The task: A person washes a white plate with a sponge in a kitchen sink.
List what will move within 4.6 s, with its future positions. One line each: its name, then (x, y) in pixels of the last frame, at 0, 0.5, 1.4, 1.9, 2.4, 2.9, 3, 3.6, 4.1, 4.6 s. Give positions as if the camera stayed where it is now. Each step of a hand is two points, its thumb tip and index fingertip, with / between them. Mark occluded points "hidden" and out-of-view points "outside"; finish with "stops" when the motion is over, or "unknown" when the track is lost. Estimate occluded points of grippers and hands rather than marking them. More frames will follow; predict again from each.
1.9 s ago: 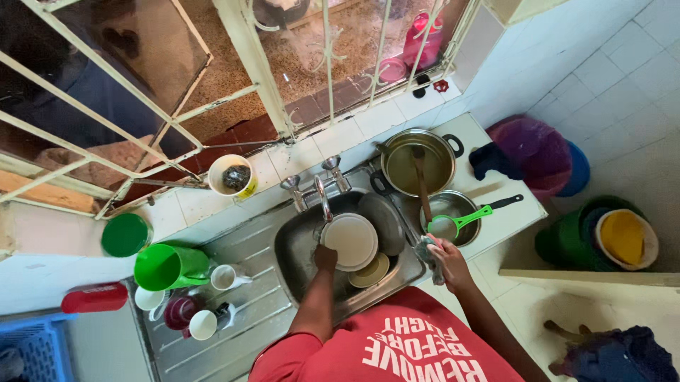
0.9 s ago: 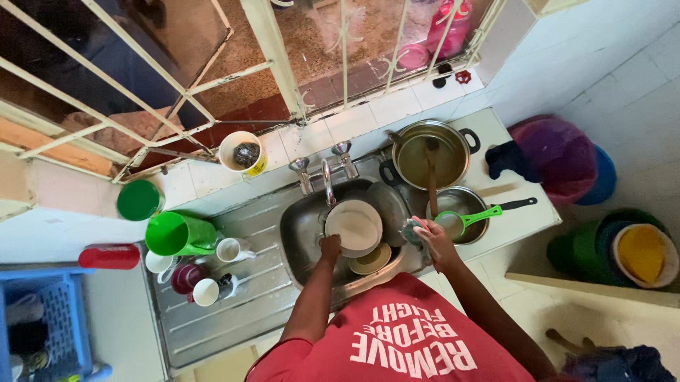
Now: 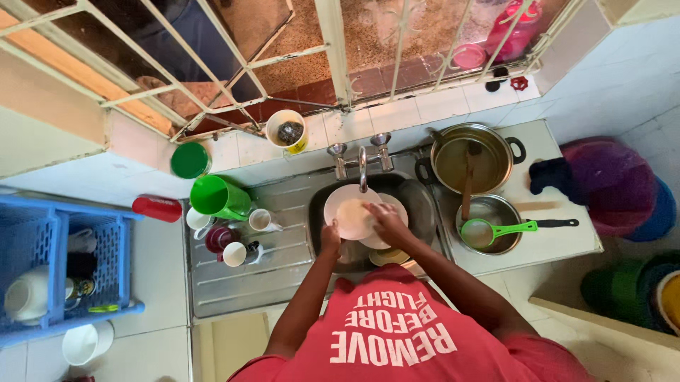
white deep plate: (352, 212) (322, 221) (323, 226) (321, 226) (341, 229) (337, 226) (337, 227) (341, 231) (334, 230) (323, 229)
soapy pink and green sponge: (371, 219) (329, 242) (331, 208) (326, 202) (321, 218) (315, 239) (311, 229) (319, 222) (329, 246) (342, 235)
left hand: (338, 223)/(338, 216) (297, 231)/(293, 216) (290, 226)/(287, 210) (287, 224)/(287, 208) (296, 229)/(298, 214) (293, 225)/(294, 210) (298, 226)/(298, 212) (304, 227)/(305, 212) (298, 229)/(299, 215) (286, 222)/(286, 208)
right hand: (368, 229)/(365, 208) (330, 260)/(329, 253) (332, 230)/(331, 232) (333, 221)/(330, 221) (324, 238)/(327, 234) (316, 264)/(321, 260) (317, 255)/(323, 251) (320, 248)/(321, 244) (331, 263)/(329, 260) (343, 250)/(340, 245)

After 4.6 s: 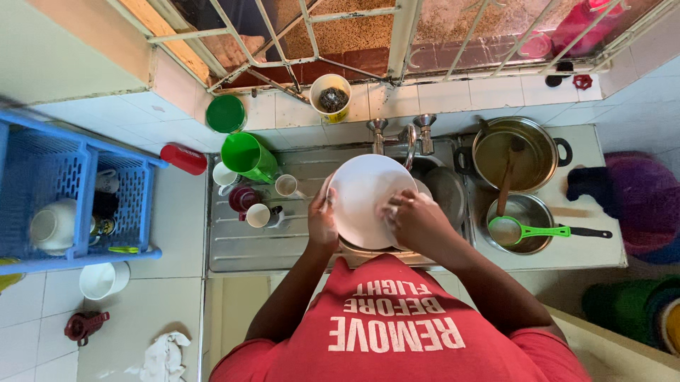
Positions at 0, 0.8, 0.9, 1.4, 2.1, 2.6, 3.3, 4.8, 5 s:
white deep plate: (373, 202) (380, 196) (387, 198) (379, 199) (378, 202) (386, 206) (387, 205) (370, 191) (389, 203)
soapy pink and green sponge: (389, 211) (380, 222) (368, 216) (393, 208) (387, 212) (399, 185) (392, 181) (394, 178) (374, 174)
right hand: (388, 226)/(385, 221) (383, 239)/(387, 240) (368, 237)/(374, 238) (396, 220)/(393, 228) (392, 231)/(389, 228) (396, 207)/(391, 203) (392, 208)/(386, 200) (396, 205)/(387, 197) (380, 203)/(370, 197)

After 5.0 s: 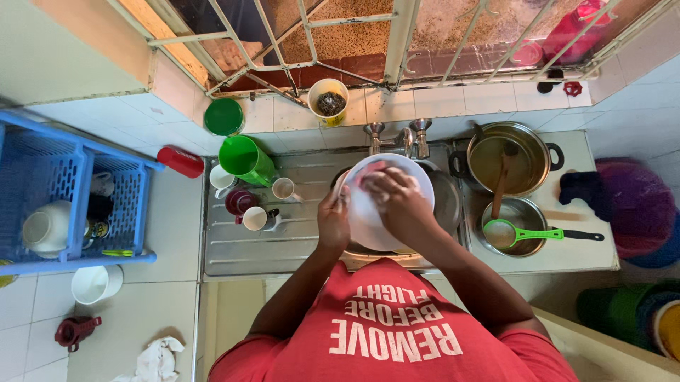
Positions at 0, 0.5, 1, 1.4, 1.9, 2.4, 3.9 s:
white deep plate: (387, 203) (373, 193) (374, 196) (386, 205) (385, 204) (386, 223) (367, 207)
soapy pink and green sponge: (372, 174) (393, 181) (374, 219) (370, 176) (349, 188) (383, 168) (381, 172)
left hand: (345, 190)/(347, 175) (337, 187)/(337, 172) (331, 187)/(333, 174) (347, 190)/(347, 175) (338, 198)/(343, 184) (358, 203)/(362, 186) (337, 196)/(341, 175)
right hand: (378, 203)/(368, 197) (396, 212)/(387, 201) (382, 244)/(371, 237) (386, 212)/(369, 200) (371, 231)/(350, 215) (379, 197)/(367, 179) (384, 174)/(374, 158)

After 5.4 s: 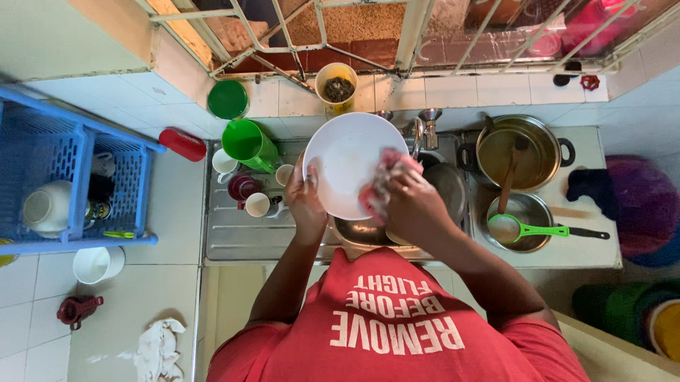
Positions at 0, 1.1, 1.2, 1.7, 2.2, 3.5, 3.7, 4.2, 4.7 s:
white deep plate: (356, 167) (389, 183) (380, 175) (385, 179) (379, 175) (364, 184) (369, 185) (378, 185) (366, 177)
soapy pink and green sponge: (382, 186) (356, 176) (353, 191) (359, 162) (384, 157) (386, 188) (392, 157) (355, 209) (415, 139)
left hand: (312, 170)/(308, 154) (342, 174)/(342, 156) (333, 170)/(333, 154) (342, 173)/(342, 156) (336, 170)/(336, 155) (324, 175)/(321, 163) (330, 176)/(327, 163) (330, 175)/(333, 164) (319, 169)/(322, 156)
right hand: (375, 207)/(376, 194) (375, 211)/(362, 202) (381, 223)/(370, 212) (368, 197)/(360, 181) (395, 183)/(386, 173) (396, 211)/(390, 206) (406, 184)/(394, 169) (362, 234)/(358, 227) (418, 173)/(411, 149)

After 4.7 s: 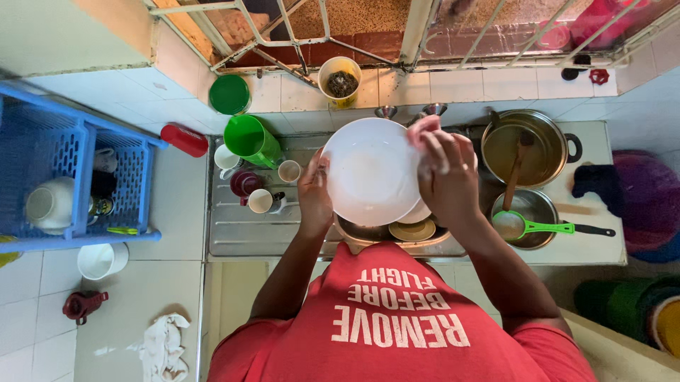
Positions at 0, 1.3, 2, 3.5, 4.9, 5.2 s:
white deep plate: (372, 173) (372, 189) (362, 169) (358, 168) (361, 169) (372, 171)
soapy pink and green sponge: (423, 135) (361, 145) (376, 198) (363, 191) (388, 167) (376, 153)
left hand: (324, 165)/(327, 152) (340, 166)/(347, 168) (311, 161)/(319, 158) (302, 169)/(313, 165) (307, 162)/(321, 162) (321, 158)/(337, 162)
right hand: (426, 170)/(419, 145) (363, 176)/(358, 159) (381, 226)/(373, 217) (375, 218)/(361, 205) (399, 192)/(386, 175) (377, 177)/(369, 167)

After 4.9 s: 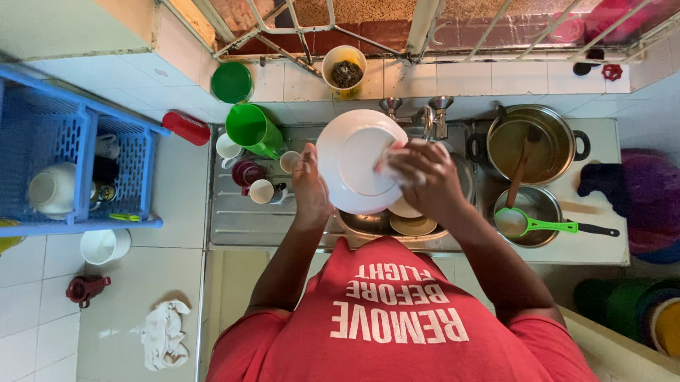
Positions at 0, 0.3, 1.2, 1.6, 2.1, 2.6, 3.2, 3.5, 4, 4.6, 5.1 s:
white deep plate: (362, 161) (373, 164) (349, 159) (370, 162) (360, 159) (366, 163) (365, 165) (366, 175) (370, 177) (373, 169) (366, 169)
soapy pink and green sponge: (389, 160) (377, 145) (371, 185) (356, 157) (376, 131) (383, 133) (382, 125) (349, 151) (356, 164) (378, 123) (367, 140)
left hand: (308, 152)/(322, 153) (322, 149)/(338, 154) (295, 149)/(314, 154) (324, 161)/(338, 171) (318, 167)/(334, 181) (324, 172)/(338, 189) (326, 172)/(334, 187) (344, 178)/(349, 190) (353, 185)/(355, 199) (344, 177)/(346, 189) (342, 166)/(341, 184)
right hand: (399, 185)/(387, 168) (378, 169)/(370, 159) (375, 197)/(366, 192) (363, 177)/(353, 172) (379, 150)/(369, 136) (387, 159)/(377, 149) (382, 159)/(373, 144) (347, 180)/(340, 163) (363, 170)/(352, 159) (385, 135)/(371, 129) (369, 150)/(362, 145)

